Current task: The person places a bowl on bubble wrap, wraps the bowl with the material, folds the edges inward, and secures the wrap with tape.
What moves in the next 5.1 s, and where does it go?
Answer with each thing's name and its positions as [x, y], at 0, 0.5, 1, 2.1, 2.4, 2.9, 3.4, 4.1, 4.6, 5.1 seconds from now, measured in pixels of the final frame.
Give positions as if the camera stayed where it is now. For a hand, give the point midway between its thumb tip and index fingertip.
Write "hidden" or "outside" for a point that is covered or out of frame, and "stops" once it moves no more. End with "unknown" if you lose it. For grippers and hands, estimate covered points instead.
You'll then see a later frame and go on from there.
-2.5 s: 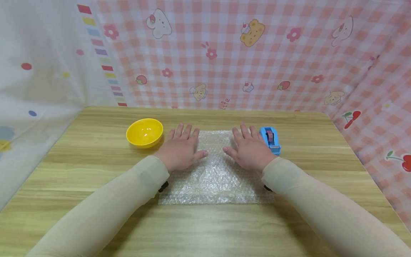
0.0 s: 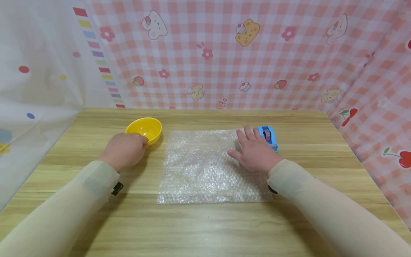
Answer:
yellow bowl: [144, 132] [159, 130] [181, 133] [215, 148] [215, 150] stops
left hand: [149, 147] [160, 148] [179, 152] [208, 166] stops

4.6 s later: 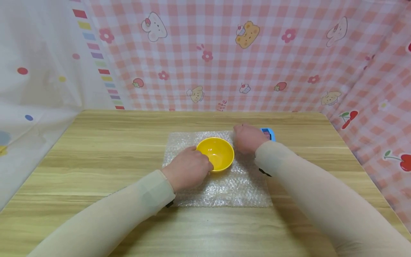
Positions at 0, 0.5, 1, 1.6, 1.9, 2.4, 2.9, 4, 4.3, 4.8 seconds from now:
left hand: [206, 170] [206, 170] [206, 170] [206, 170] [206, 170] [205, 170] [205, 170] [206, 169] [207, 169] [211, 162]
right hand: [233, 135] [237, 131] [241, 135] [236, 136] [231, 136] [224, 142] [218, 148] [214, 151] stops

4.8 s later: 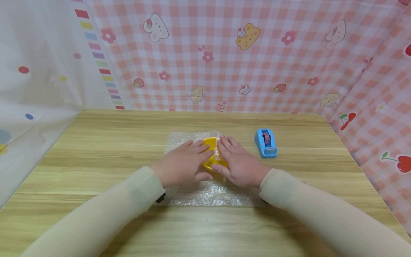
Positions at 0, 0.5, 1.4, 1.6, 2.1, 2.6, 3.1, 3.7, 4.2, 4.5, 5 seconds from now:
left hand: [211, 162] [192, 141] [174, 139] [174, 139] [175, 139] [176, 139] [177, 138] [181, 138] [183, 131] [186, 132] [188, 138]

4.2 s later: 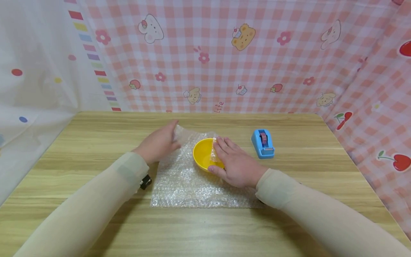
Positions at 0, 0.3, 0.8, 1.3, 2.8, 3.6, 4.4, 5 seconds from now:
left hand: [180, 132] [183, 133] [185, 139] [192, 140] [207, 146] [210, 145] [216, 151] [218, 152]

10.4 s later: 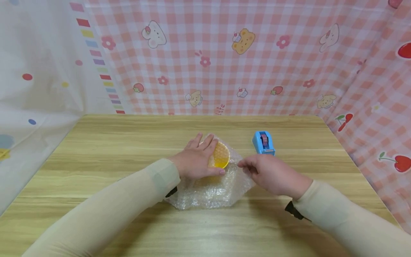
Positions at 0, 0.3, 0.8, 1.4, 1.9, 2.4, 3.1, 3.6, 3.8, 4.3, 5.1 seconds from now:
clear bubble wrap sheet: [212, 178] [211, 178] [208, 178] [206, 177] [205, 177] [203, 177] [201, 177] stops
right hand: [239, 168] [239, 166] [237, 165] [227, 156] [221, 153] [216, 151] [209, 142] [204, 141] [204, 141] [201, 140] unknown

